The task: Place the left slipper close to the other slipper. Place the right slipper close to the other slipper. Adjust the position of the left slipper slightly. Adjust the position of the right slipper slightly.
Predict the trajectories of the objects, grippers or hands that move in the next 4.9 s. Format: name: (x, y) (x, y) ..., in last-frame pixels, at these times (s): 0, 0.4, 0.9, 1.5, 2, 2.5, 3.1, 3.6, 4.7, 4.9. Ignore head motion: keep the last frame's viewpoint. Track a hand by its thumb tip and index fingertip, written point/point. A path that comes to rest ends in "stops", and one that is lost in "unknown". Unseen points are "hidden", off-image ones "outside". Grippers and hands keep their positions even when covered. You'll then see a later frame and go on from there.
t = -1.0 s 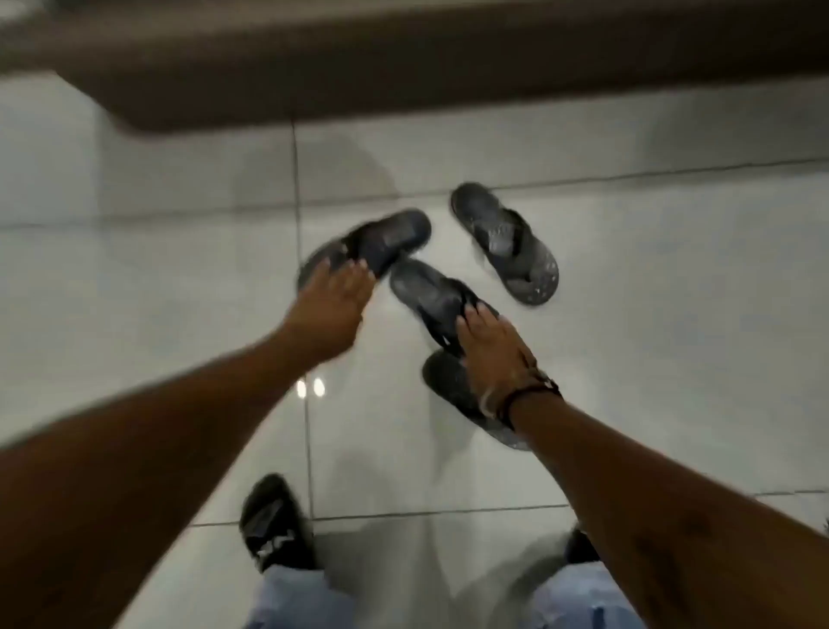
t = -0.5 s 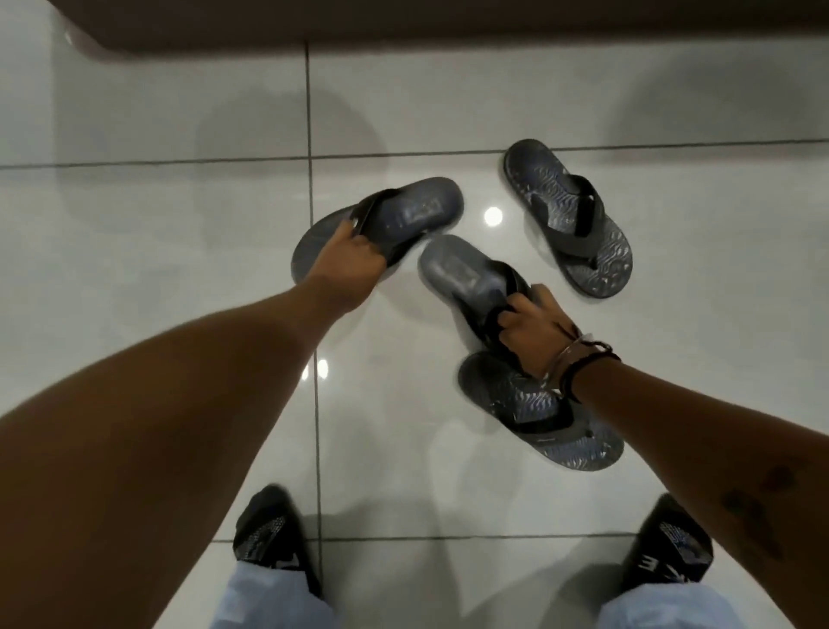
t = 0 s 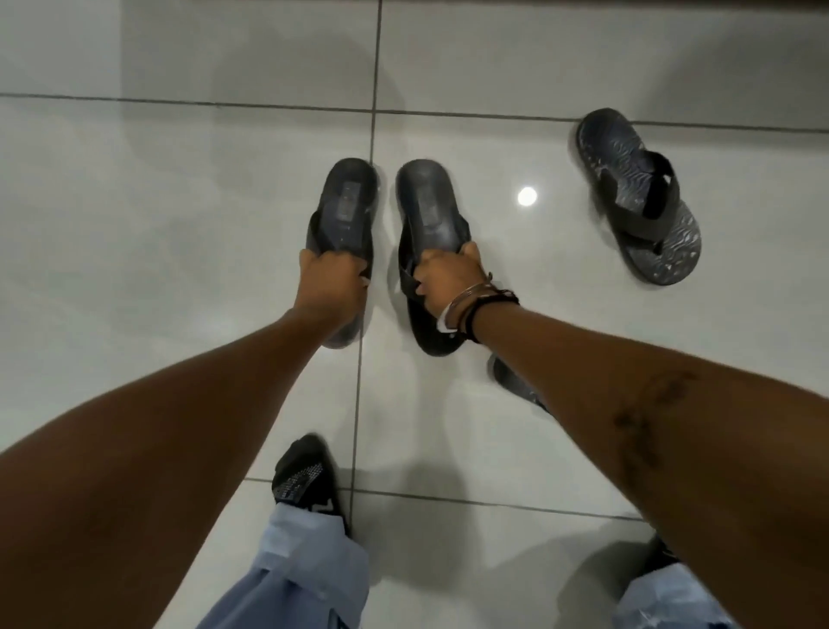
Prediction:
plain black flip-flop with heel label: (342, 252) (351, 260) (359, 265) (359, 265) (359, 265) (343, 258) (352, 268) (357, 272) (337, 206) (333, 206)
plain black flip-flop with heel label: (433, 257) (425, 272) (421, 274) (421, 274) (421, 274) (421, 274) (437, 280) (436, 278) (413, 211) (406, 207)
patterned dark flip-flop: (523, 385) (550, 389) (582, 393) (624, 357) (657, 345) (649, 331) stops
patterned dark flip-flop: (639, 196) (639, 196) (641, 195) (730, 331) (737, 343) (727, 333) stops
left hand: (360, 275)/(361, 282) (374, 282)/(381, 293) (634, 418)/(600, 401) (671, 372)/(662, 383) (685, 348)/(688, 354) (401, 255)/(376, 267) (404, 288)/(398, 287) (403, 275)/(401, 277) (407, 188)/(384, 184) (524, 242)/(498, 190)
right hand: (435, 286)/(421, 280) (429, 290)/(423, 280) (655, 241)/(648, 217) (733, 367)/(721, 359) (713, 362)/(707, 359) (484, 316)/(507, 253) (488, 321)/(508, 251) (490, 321)/(505, 248) (505, 297)/(520, 255) (614, 279)/(642, 265)

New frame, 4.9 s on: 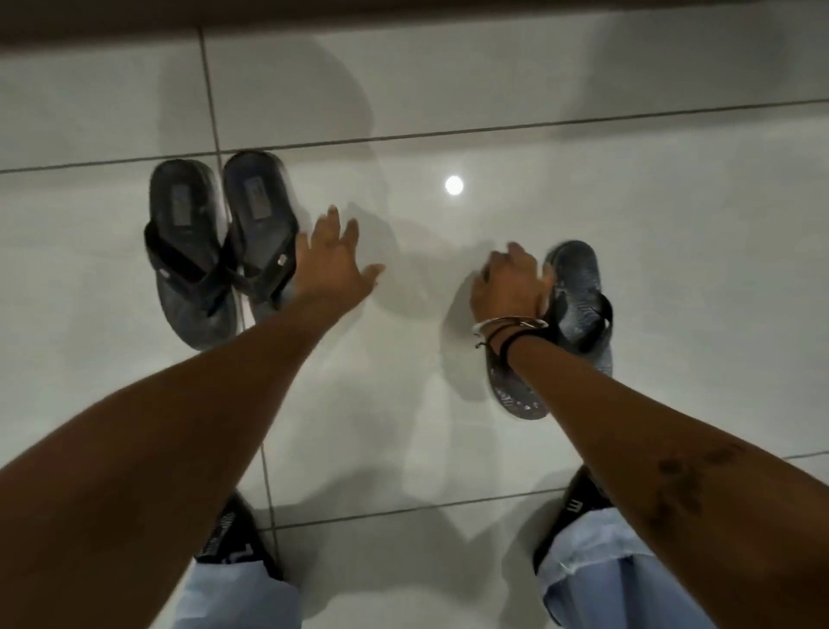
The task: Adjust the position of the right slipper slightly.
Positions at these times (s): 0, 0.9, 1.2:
patterned dark flip-flop: (513, 340) (550, 222) (550, 211)
patterned dark flip-flop: (580, 318) (608, 215) (608, 202)
left hand: (379, 263)/(347, 218) (427, 318)/(383, 249) (427, 317)/(382, 249)
right hand: (461, 287)/(489, 267) (574, 207)/(583, 216) (572, 184)/(586, 203)

